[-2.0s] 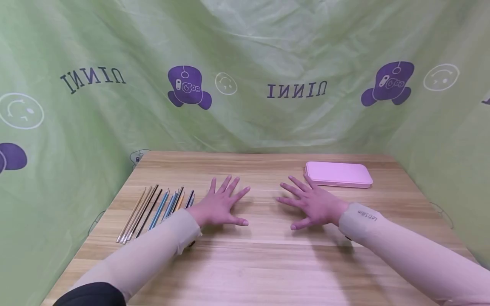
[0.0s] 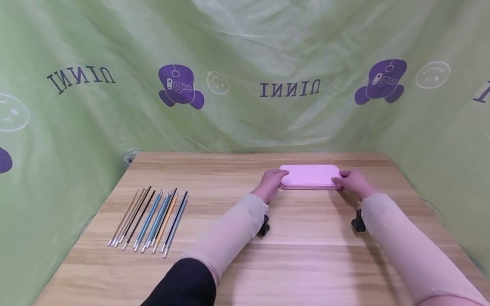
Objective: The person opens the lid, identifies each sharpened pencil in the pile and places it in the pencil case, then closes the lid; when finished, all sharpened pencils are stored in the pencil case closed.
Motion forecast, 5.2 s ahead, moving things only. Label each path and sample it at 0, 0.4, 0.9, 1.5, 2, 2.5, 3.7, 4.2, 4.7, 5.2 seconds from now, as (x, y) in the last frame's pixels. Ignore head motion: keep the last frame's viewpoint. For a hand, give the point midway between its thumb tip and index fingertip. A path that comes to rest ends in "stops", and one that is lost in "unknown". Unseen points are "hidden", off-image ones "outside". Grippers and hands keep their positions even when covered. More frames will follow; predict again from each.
pink pencil case: (310, 177) (288, 185) (277, 202) (274, 205) (268, 202) (266, 200) (275, 208) (266, 203) stops
left hand: (289, 173) (264, 182) (249, 202) (247, 207) (242, 198) (241, 195) (246, 216) (240, 218) (233, 212) (172, 182)
right hand: (336, 180) (318, 187) (307, 205) (280, 213) (273, 205) (271, 201) (277, 175) (285, 177) (293, 210) (293, 212)

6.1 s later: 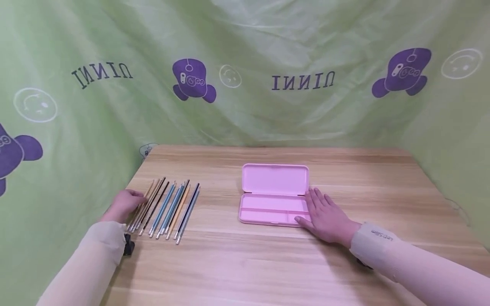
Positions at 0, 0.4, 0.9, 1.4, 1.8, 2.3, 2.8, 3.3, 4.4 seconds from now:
yellow wooden pencil: (140, 205) (140, 205) (141, 204) (150, 190) (157, 178) (197, 173) (224, 181) (250, 185) (269, 198)

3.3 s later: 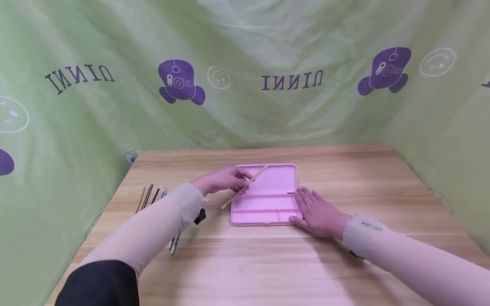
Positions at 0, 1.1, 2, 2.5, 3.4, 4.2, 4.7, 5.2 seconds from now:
yellow wooden pencil: (245, 187) (264, 199) (264, 208) stops
teal pencil: (154, 216) (154, 216) (154, 216) (154, 216) (161, 201) (214, 185) (243, 186) (258, 191)
left hand: (249, 184) (268, 200) unknown

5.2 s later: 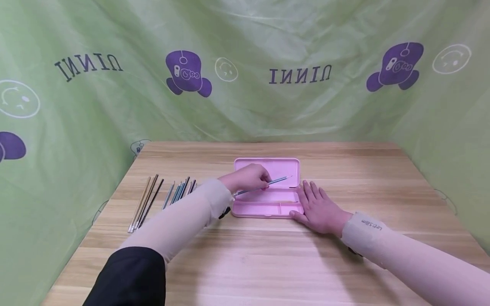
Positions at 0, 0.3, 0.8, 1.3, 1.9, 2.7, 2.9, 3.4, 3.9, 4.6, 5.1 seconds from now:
teal pencil: (262, 185) (268, 190) (266, 196) stops
teal pencil: (165, 205) (165, 205) (165, 205) (165, 205) (165, 205) (163, 208) (166, 202) (199, 179) (236, 171) (264, 179) (265, 193)
left hand: (269, 187) (270, 192) (256, 185) (174, 180) (165, 202) (168, 202) (172, 191) (202, 172) (241, 169) (269, 178) (271, 195)

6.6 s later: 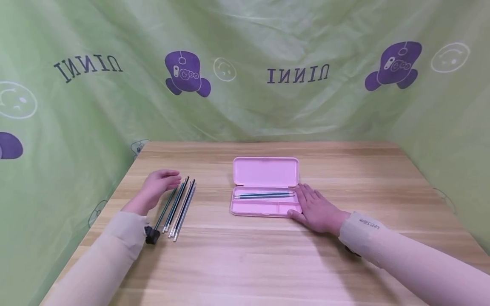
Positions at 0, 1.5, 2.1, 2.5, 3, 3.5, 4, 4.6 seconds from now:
teal pencil: (165, 208) (162, 207) (175, 189) (209, 179) (233, 175) (252, 176) (261, 184) (264, 192)
left hand: (178, 175) (165, 200) (178, 180) (212, 172) (237, 169) (257, 174) (267, 184) (266, 186)

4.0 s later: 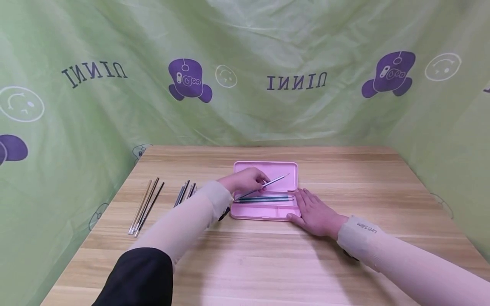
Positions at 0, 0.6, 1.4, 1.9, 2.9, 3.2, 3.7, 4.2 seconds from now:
teal pencil: (261, 187) (263, 195) stops
teal pencil: (175, 205) (175, 205) (175, 205) (175, 205) (175, 205) (173, 210) (174, 203) (195, 185)
left hand: (267, 187) (266, 189) (263, 196) (205, 174) (175, 200) (175, 203) (177, 194) (198, 178)

